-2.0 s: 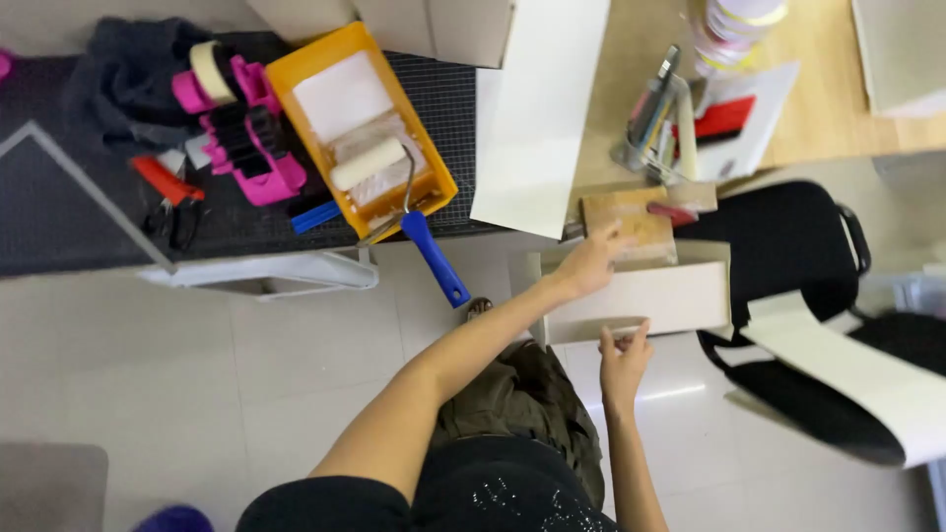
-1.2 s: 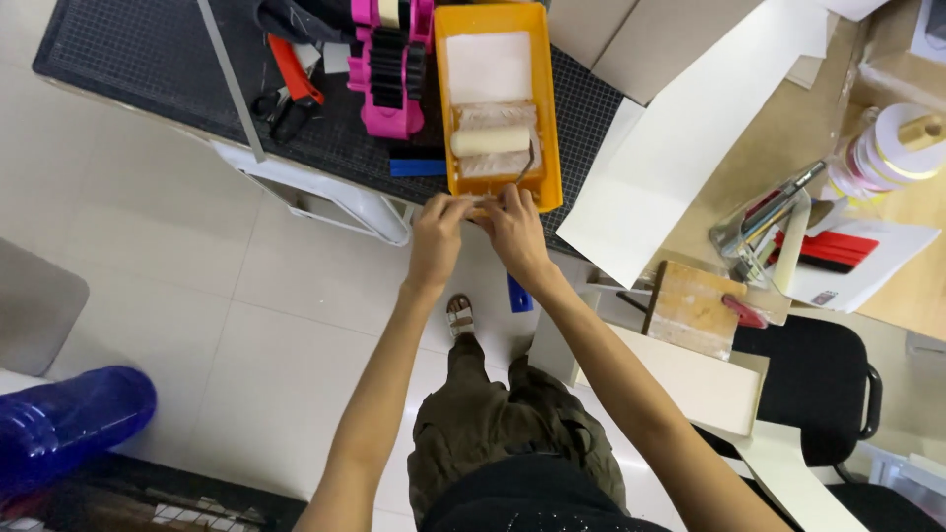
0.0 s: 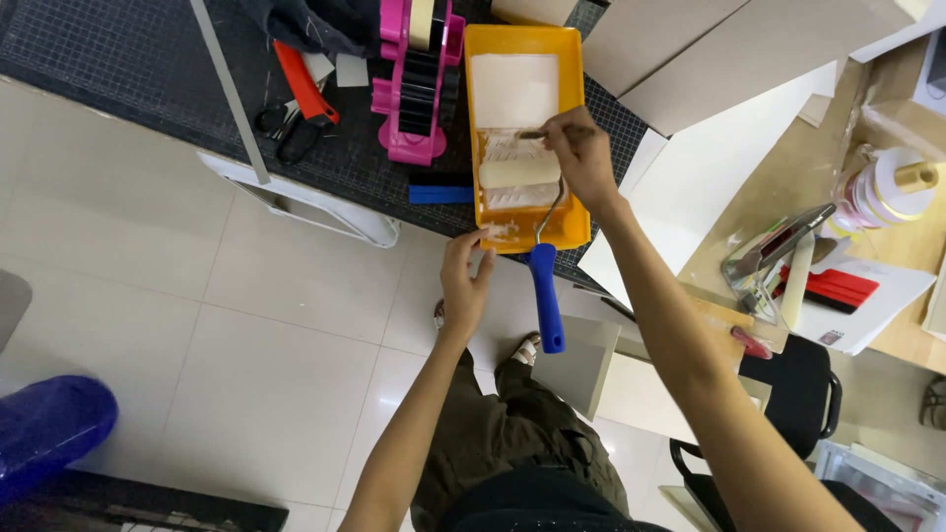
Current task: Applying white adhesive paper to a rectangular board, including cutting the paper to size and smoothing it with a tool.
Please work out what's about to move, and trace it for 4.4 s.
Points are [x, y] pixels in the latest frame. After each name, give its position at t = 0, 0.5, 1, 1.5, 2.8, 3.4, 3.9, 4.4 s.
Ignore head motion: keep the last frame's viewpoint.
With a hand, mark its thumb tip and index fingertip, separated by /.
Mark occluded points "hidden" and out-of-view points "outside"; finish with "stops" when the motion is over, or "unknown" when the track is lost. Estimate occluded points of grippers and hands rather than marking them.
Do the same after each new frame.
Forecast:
cream paper-covered rectangular box: [658, 396] [658, 396] [680, 402] [739, 425] [741, 437] [745, 434] [739, 425] [632, 421]
small wooden-handled brush: [550, 134] [593, 139] [743, 357] [724, 410] [695, 377] [687, 376] [869, 418] [755, 415]
left hand: [492, 250]/[487, 230] [488, 278]/[470, 248] [632, 424]/[597, 376] [668, 425]/[660, 394] [644, 429]/[659, 396] [645, 429]/[663, 398] [679, 436]/[659, 392] [713, 491]/[724, 430]
right hand: [549, 121]/[543, 133] [591, 134]/[588, 145] [773, 365]/[757, 367] [723, 418]/[721, 413] [691, 408]/[691, 405] [691, 402]/[689, 396] [879, 420]/[867, 422] [772, 418]/[766, 426]

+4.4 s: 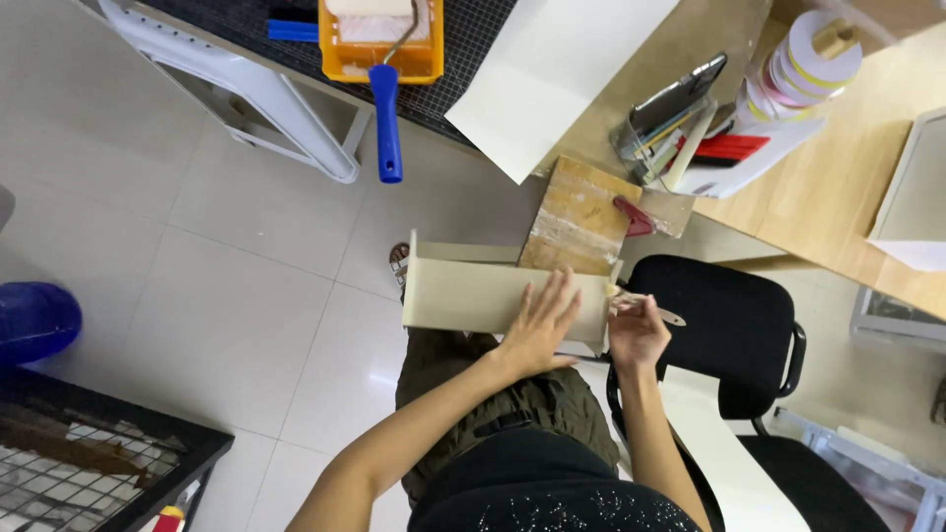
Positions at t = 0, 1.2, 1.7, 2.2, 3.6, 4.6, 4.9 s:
cream paper-covered rectangular box: [507, 300] [502, 255] [522, 264] [527, 277] [522, 271] [526, 273] [531, 273]
small wooden-handled brush: [645, 306] outside [717, 284] [714, 300] [627, 343] [640, 327] [636, 325]
left hand: [573, 365]/[583, 294] [544, 322]/[587, 285] [612, 337]/[611, 298] [627, 332]/[625, 276] [572, 328]/[590, 277] [571, 326]/[589, 277] [573, 309]/[594, 277]
right hand: [649, 295]/[638, 301] outside [700, 273]/[687, 269] [700, 288]/[687, 276] [609, 336]/[612, 339] [619, 320]/[621, 320] [624, 323]/[622, 324]

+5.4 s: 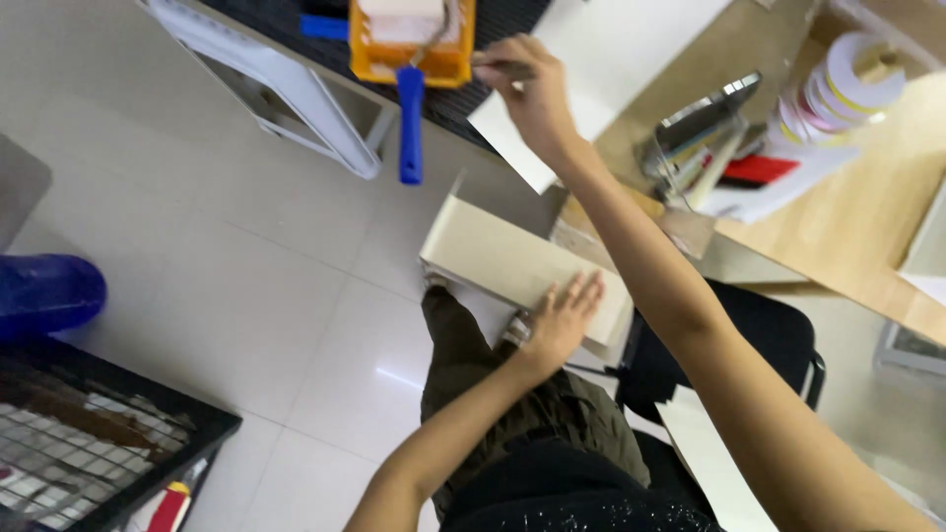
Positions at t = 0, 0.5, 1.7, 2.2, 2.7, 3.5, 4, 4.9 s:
cream paper-covered rectangular box: [529, 270] [544, 282] [530, 286] [545, 282] [547, 286] [560, 279] [541, 280] [550, 284]
small wooden-handled brush: [506, 66] hidden [388, 70] stops
blue squeegee with black felt edge: [324, 22] [330, 9] [647, 319] [640, 342] [647, 330] [625, 361] [605, 355] [566, 403]
left hand: [576, 316]/[604, 285] [588, 334]/[593, 316] [584, 351]/[606, 301] [589, 350]/[613, 300] [589, 350]/[611, 302] [627, 314]/[635, 292] [614, 315]/[616, 305] [638, 259]/[636, 272]
right hand: [478, 65]/[479, 64] [344, 6]/[344, 11] [630, 309]/[646, 293] [619, 332]/[635, 317] [621, 317]/[636, 301] [614, 320]/[610, 317] [609, 326]/[610, 326] [576, 377]/[574, 394]

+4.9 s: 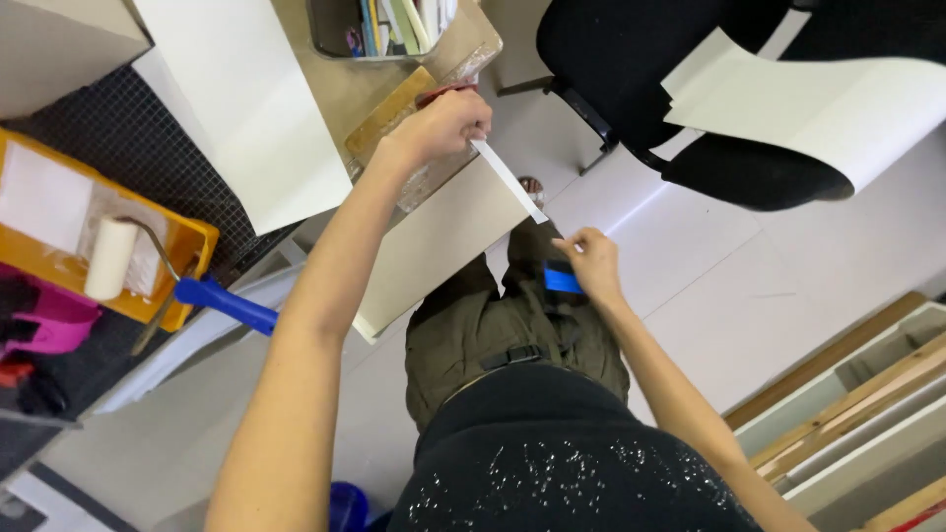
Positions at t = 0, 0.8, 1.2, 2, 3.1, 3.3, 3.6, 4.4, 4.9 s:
cream paper-covered rectangular box: [440, 239] [432, 261] [424, 256] stops
blue squeegee with black felt edge: [563, 278] [499, 162] [505, 184] [513, 199] [543, 211] [563, 214] [548, 226] [495, 182] [473, 158]
left hand: [457, 129]/[469, 141] [506, 211]/[521, 214] [513, 211]/[536, 218] [511, 211]/[536, 218] [539, 213]/[538, 217] stops
right hand: [554, 241]/[568, 251] [502, 166]/[476, 150] [516, 188]/[495, 184] [519, 200]/[497, 193] [559, 202]/[545, 208] [570, 213]/[554, 227] [564, 222]/[548, 232] [497, 180]/[484, 174] [476, 159]/[461, 153]

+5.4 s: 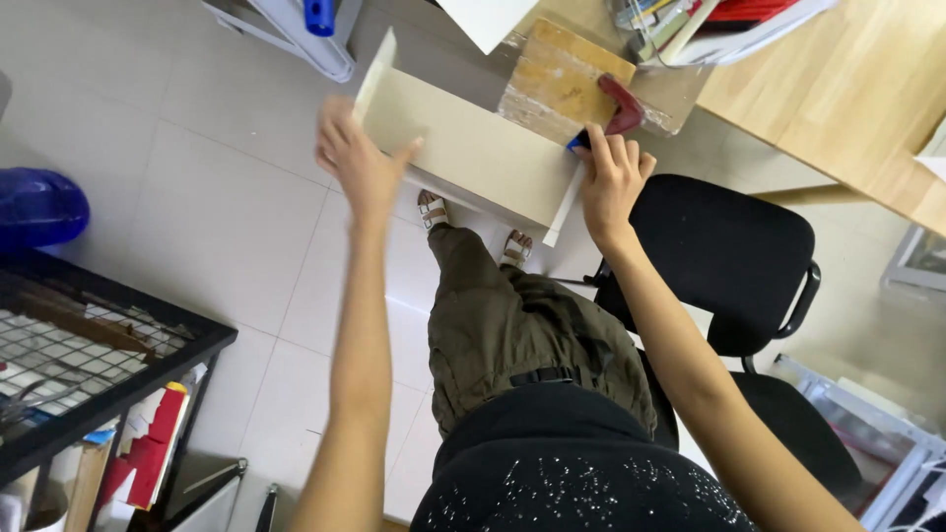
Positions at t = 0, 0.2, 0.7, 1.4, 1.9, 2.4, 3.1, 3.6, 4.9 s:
cream paper-covered rectangular box: [473, 152] [482, 163] [587, 210] [573, 204] [572, 210] [568, 210] [567, 211] [564, 209] [575, 200]
blue squeegee with black felt edge: [581, 142] [591, 149] [547, 170] [540, 164] [478, 141] [488, 128] [471, 170] [483, 129] [526, 153]
left hand: [418, 142]/[355, 108] [414, 153]/[356, 105] [518, 159]/[484, 136] [477, 157]/[477, 157] [474, 159]/[477, 160] [465, 180]/[463, 181] [503, 196]/[470, 172] [487, 184]/[470, 171] [489, 127]/[463, 108]
right hand: [575, 147]/[588, 125] [581, 150]/[599, 126] [542, 188]/[550, 141] [540, 172]/[543, 134] [488, 148]/[476, 121] [495, 134]/[491, 103] [478, 175]/[467, 164] [486, 138]/[480, 108] [526, 164]/[533, 134]

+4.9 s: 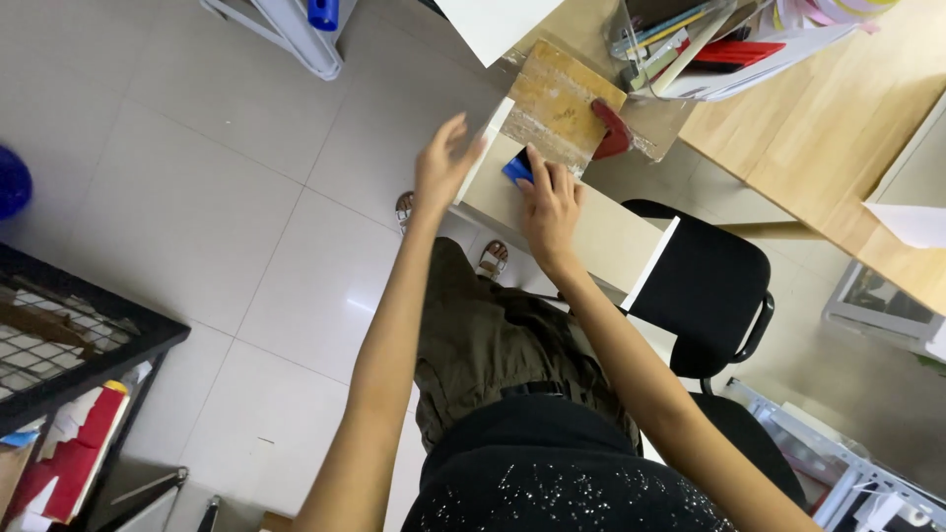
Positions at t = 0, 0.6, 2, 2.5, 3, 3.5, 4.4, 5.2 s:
cream paper-covered rectangular box: [569, 219] [574, 218] [572, 223] [561, 215] [506, 187] [532, 209] stops
blue squeegee with black felt edge: [520, 168] [461, 198] [485, 155] [574, 105] stops
paint roller with blue handle: [322, 13] [322, 13] [322, 13] [322, 13] [322, 13] [322, 13] outside outside
left hand: [487, 139]/[461, 118] [490, 216]/[464, 172] [487, 214]/[459, 171] [488, 213]/[459, 176] [530, 229]/[493, 226] [330, 63]/[334, 80] outside outside
right hand: [519, 180]/[529, 150] [465, 206]/[451, 185] [498, 159]/[481, 142] [582, 190]/[598, 190] [568, 179]/[590, 174] outside outside outside

